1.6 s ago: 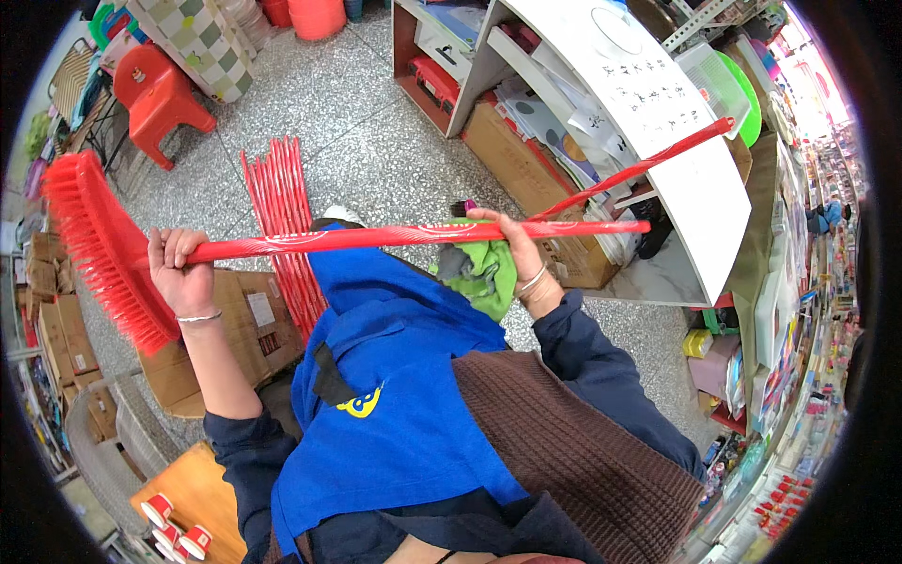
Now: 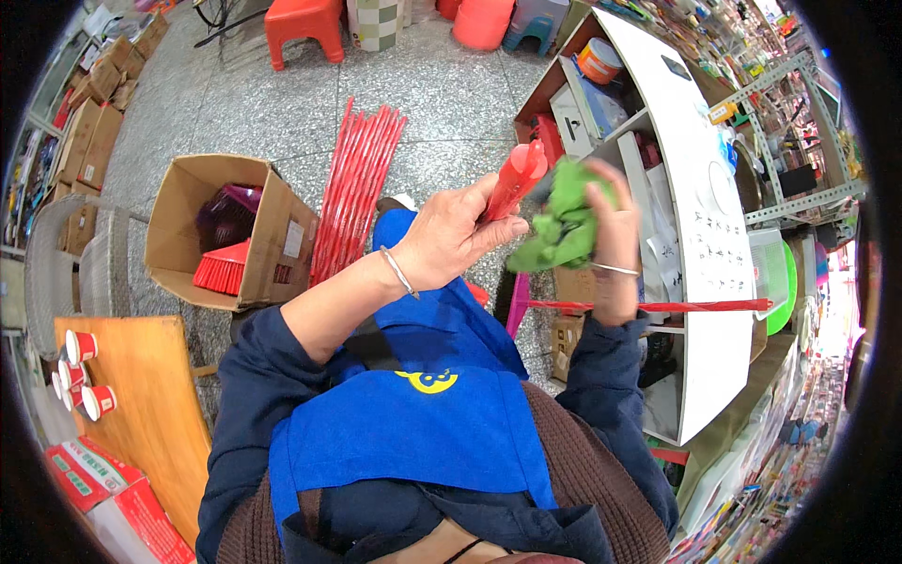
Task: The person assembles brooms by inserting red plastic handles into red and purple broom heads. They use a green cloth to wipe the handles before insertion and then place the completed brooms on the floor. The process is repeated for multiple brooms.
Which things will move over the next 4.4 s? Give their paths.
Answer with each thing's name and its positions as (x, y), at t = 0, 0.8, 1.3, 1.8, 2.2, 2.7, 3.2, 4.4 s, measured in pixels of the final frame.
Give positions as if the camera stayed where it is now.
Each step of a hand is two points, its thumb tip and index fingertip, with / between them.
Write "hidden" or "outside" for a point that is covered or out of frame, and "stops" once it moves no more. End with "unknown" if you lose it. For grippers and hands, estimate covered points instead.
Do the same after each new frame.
red broom with red head: (500, 204) (495, 188) (457, 194) (463, 190) (475, 180) (517, 195) (556, 217) (556, 214)
red-handled broom with purple head: (634, 306) (634, 306) (634, 306) (628, 310) (629, 307) (531, 284) (544, 275) (518, 267)
green and gray cloth: (564, 219) (584, 198) (575, 253) (599, 335) (600, 322) (530, 334) (526, 318) (498, 301)
left hand: (522, 227)/(510, 209) (512, 215)/(507, 181) (476, 193)/(470, 189) (481, 187)/(472, 182) (500, 172)/(486, 169) (541, 197)/(535, 192) (585, 217)/(573, 208) (573, 212)/(573, 201)
right hand: (587, 189)/(590, 164) (565, 215)/(584, 195) (629, 237)/(622, 220) (634, 310)/(636, 312) (626, 300)/(623, 297) (520, 301)/(523, 297) (525, 279)/(527, 275) (503, 273)/(509, 267)

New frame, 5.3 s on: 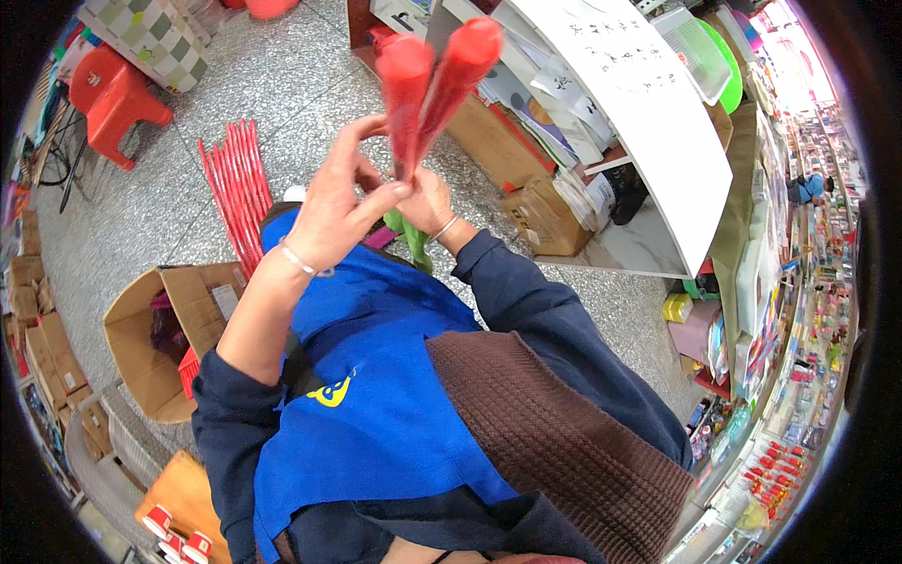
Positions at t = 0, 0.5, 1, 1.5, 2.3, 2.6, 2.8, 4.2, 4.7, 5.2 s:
red broom with red head: (407, 169) (527, 197) (579, 202) (593, 187) (568, 175) (573, 179) (570, 177) (564, 200) (482, 296) (482, 296)
red-handled broom with purple head: (417, 169) (539, 202) (589, 206) (602, 188) (576, 177) (581, 181) (577, 178) (553, 217) (355, 437) (355, 437)
green and gray cloth: (410, 237) (520, 241) (568, 234) (558, 218) (533, 213) (536, 216) (536, 210) (562, 225) (479, 211) (258, 320)
left hand: (390, 187)/(377, 135) (293, 207)/(295, 194) (304, 215)/(307, 204) (312, 220)/(316, 211) (305, 229)/(308, 219) (306, 229)/(309, 220) (304, 233)/(307, 223) (279, 290)/(278, 282) (285, 301)/(283, 294) (249, 334)/(239, 323)
right hand: (390, 191)/(395, 170) (532, 184)/(540, 183) (590, 188)/(597, 188) (583, 177)/(590, 179) (557, 174)/(564, 177) (563, 174)/(572, 181) (562, 169)/(570, 176) (566, 186)/(576, 196) (467, 175)/(464, 173) (228, 275)/(221, 261)

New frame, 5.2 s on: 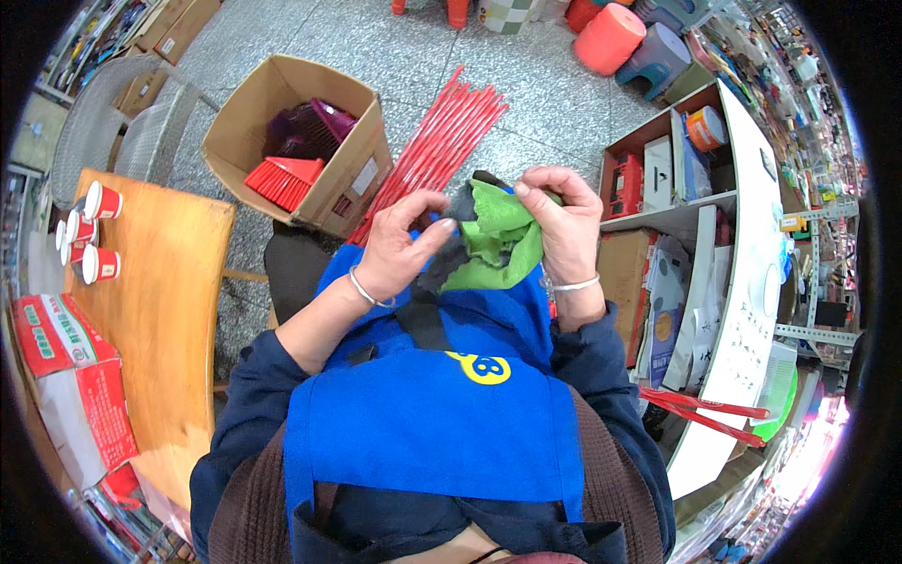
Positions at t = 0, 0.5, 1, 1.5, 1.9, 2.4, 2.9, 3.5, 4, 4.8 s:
green and gray cloth: (489, 237) (499, 263) (512, 244) (502, 233) (494, 237) (498, 238) (503, 240) (493, 245) (487, 252) (552, 286)
left hand: (445, 229)/(446, 213) (494, 239)/(492, 210) (485, 228)/(488, 211) (465, 239)/(467, 231) (461, 243)/(458, 241) (468, 236)/(463, 237) (475, 230)/(471, 227) (462, 215)/(456, 219) (463, 219)/(469, 204) (383, 237)/(384, 230)
right hand: (519, 191)/(528, 180) (498, 228)/(517, 217) (495, 218)/(513, 212) (488, 232)/(498, 224) (480, 239)/(490, 232) (489, 234)/(494, 230) (491, 230)/(501, 219) (491, 229)/(507, 216) (496, 233)/(499, 221) (559, 281)/(560, 272)

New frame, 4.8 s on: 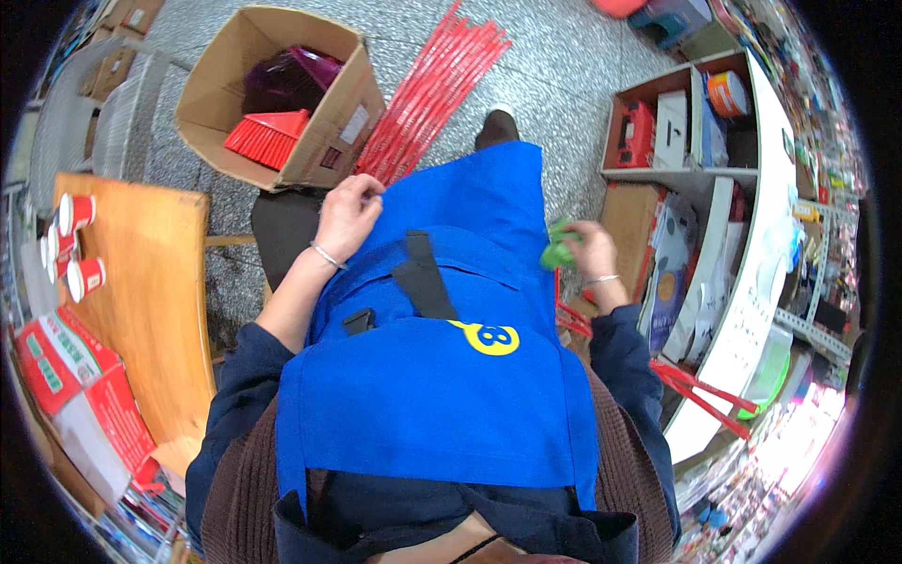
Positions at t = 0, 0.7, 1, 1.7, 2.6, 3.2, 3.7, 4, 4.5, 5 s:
green and gray cloth: (558, 245) (543, 246) (560, 242) (508, 208) (477, 233) (479, 235) (446, 216) (474, 171) (518, 80) (437, 110)
red broom handle: hidden hidden hidden hidden hidden (407, 119) (428, 68) (424, 71) (461, 19) (562, 22)
left hand: (375, 200)/(377, 191) (347, 238)/(337, 232) (351, 164)/(338, 169) (389, 201)/(385, 199) (366, 192)/(347, 185) (378, 191)/(367, 182) (426, 118)/(421, 120) (416, 150)/(407, 152) (418, 184)/(406, 175) (434, 189)/(429, 159)
right hand: (566, 241)/(567, 231) (534, 212)/(547, 220) (560, 210)/(567, 216) (507, 167)/(505, 172) (424, 221)/(425, 224) (420, 229)/(422, 228) (432, 190)/(425, 190) (477, 159)/(468, 144) (500, 89)/(492, 83) (435, 126)/(473, 76)

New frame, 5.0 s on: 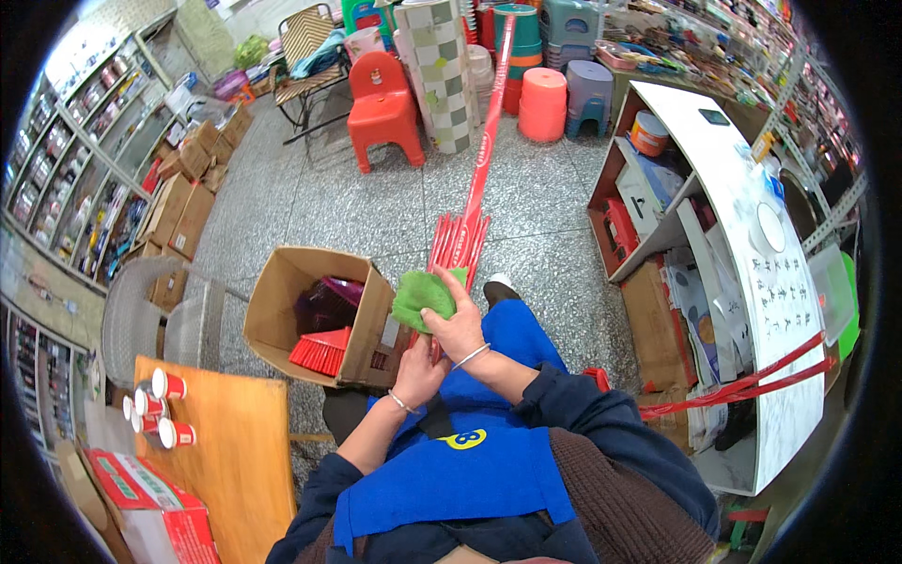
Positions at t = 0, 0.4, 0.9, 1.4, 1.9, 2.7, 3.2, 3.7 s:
green and gray cloth: (424, 299) (504, 224) (539, 186) (429, 274) (528, 227) (524, 214) (356, 308) (568, 332)
red broom handle: (475, 197) (502, 262) (506, 262) (450, 298) (472, 352) (278, 287) (344, 249) (314, 249)
left hand: (448, 354)/(437, 335) (385, 416)/(380, 407) (384, 414)/(376, 403) (441, 355)/(433, 344) (461, 394)/(443, 383) (244, 101)/(262, 141) (173, 127)/(209, 149) (164, 213)/(185, 217)
right hand: (427, 310)/(437, 267) (511, 225)/(530, 195) (542, 194)/(573, 168) (439, 286)/(462, 236) (532, 224)/(553, 196) (568, 191)/(539, 186) (386, 292)/(367, 235) (589, 334)/(583, 310)

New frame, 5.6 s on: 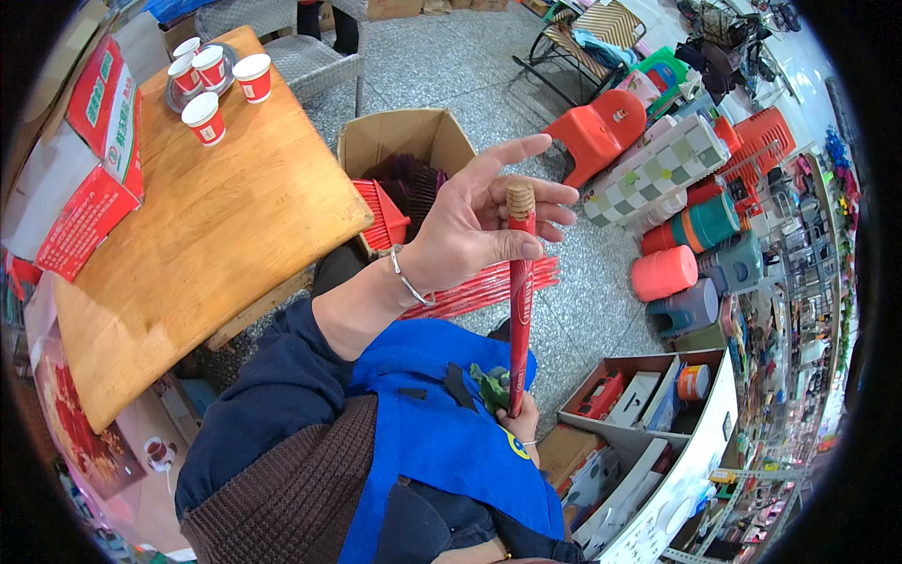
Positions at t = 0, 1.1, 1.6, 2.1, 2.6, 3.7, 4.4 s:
green and gray cloth: (492, 386) (479, 392) (489, 398) (491, 406) (490, 397) (484, 381) (486, 377)
red broom handle: (520, 331) (513, 357) (527, 347) (533, 351) (531, 338) (519, 378) (520, 372)
red broom head: (381, 216) (381, 216) (381, 216) (375, 221) (379, 210) (547, 276) (534, 293)
left hand: (543, 248)/(542, 139) (421, 284)/(419, 271) (395, 222)/(389, 219) (375, 223)/(379, 212) (380, 236)/(375, 236) (480, 255)/(476, 252) (448, 286)/(454, 285)
right hand: (499, 410)/(509, 391) (491, 394)/(495, 383) (500, 399)/(504, 389) (506, 406)/(509, 397) (504, 399)/(507, 388) (507, 381)/(503, 374) (510, 373)/(502, 366)

